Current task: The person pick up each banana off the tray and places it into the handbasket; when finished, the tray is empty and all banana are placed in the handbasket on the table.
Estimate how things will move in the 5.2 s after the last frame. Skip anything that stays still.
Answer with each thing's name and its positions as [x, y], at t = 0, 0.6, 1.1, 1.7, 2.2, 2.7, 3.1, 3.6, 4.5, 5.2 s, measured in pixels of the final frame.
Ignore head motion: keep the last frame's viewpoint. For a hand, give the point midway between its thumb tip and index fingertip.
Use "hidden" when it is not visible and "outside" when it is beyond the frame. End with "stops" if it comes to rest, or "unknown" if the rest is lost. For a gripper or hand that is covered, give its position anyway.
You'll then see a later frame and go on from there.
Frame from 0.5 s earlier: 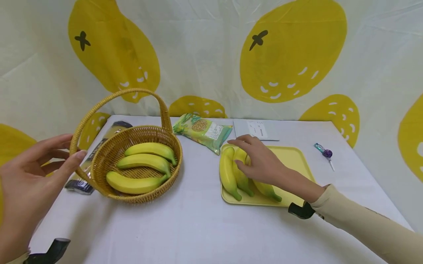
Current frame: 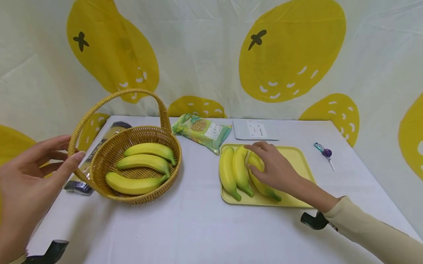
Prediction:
yellow banana: [258, 176] [258, 174] [259, 172] [262, 167] [263, 166] [264, 164] [260, 158] [245, 148] [204, 143] [171, 142]
right hand: [252, 158] [257, 166] [259, 166] [263, 164] [265, 162] [266, 161] [262, 155] [247, 146] [205, 142] [175, 144]

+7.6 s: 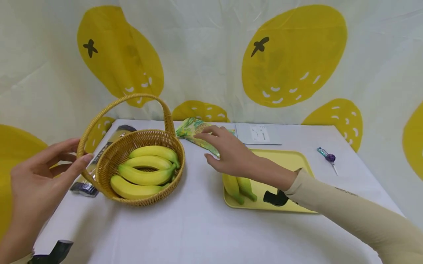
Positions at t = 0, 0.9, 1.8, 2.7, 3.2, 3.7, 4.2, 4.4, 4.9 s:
yellow banana: [245, 184] [242, 172] [255, 167] [264, 163] [265, 157] [256, 149] [235, 142] [225, 139] [203, 139]
right hand: [203, 147] [239, 162] [261, 167] [269, 162] [269, 156] [258, 149] [237, 140] [228, 139] [206, 138]

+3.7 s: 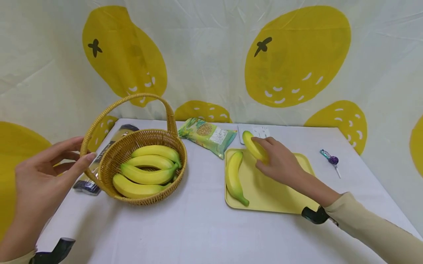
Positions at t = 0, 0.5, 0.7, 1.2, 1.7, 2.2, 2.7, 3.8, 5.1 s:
yellow banana: [258, 150] [237, 142] [227, 140] [205, 140] [175, 145] [150, 157] [138, 168] [141, 182] [141, 182]
right hand: [261, 150] [239, 141] [230, 139] [208, 139] [178, 146] [154, 157] [139, 168] [169, 158] [229, 170]

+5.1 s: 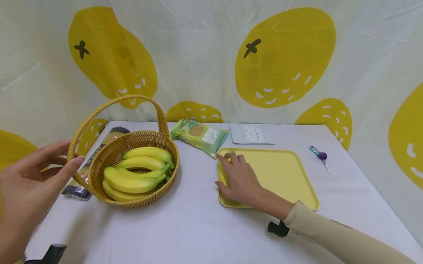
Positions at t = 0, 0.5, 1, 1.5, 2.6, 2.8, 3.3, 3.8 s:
yellow banana: [225, 175] [233, 167] [237, 165] [241, 163] [214, 145] [203, 143] [171, 140] [140, 150]
right hand: [221, 169] [242, 168] [244, 165] [248, 163] [220, 146] [210, 143] [179, 141] [148, 149]

